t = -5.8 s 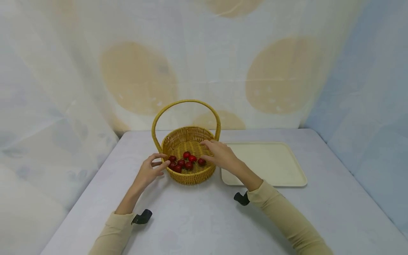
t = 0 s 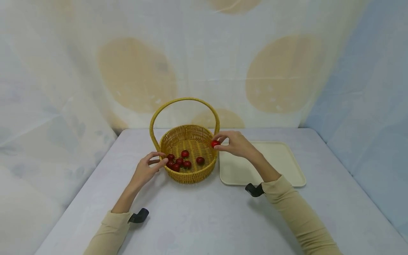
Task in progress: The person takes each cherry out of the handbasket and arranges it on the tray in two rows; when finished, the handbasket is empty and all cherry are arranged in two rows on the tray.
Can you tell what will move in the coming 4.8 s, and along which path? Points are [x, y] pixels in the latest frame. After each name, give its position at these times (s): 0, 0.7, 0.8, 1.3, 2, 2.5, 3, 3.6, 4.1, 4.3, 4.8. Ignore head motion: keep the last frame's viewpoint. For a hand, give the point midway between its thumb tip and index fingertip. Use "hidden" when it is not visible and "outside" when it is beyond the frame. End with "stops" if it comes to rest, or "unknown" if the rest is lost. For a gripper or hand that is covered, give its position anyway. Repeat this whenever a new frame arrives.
bright red cherry: [215, 144] [227, 144] [228, 145] [230, 145] [227, 147] [228, 147] [229, 147] [228, 146] [229, 147] [229, 147] hidden
right hand: [215, 146] [227, 145] [228, 145] [230, 145] [227, 147] [228, 146] [228, 146] [227, 144] [225, 142] [222, 142] [214, 145]

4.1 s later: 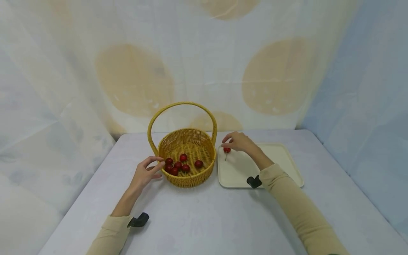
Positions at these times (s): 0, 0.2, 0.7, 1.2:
right hand: [223, 144] [221, 145] [213, 148] [203, 153]

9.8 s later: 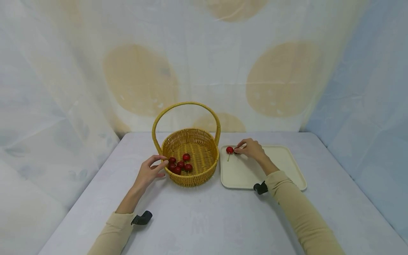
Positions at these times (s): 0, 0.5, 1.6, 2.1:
right hand: [238, 148] [238, 143] [211, 148] [199, 152]

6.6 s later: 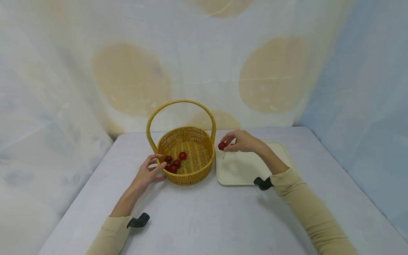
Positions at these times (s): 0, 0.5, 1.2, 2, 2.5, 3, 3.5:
dark red cherry: [222, 146] [237, 146] [241, 145] [240, 148] stops
right hand: [224, 147] [238, 146] [243, 145] [240, 147] [241, 141] [235, 137] [221, 142]

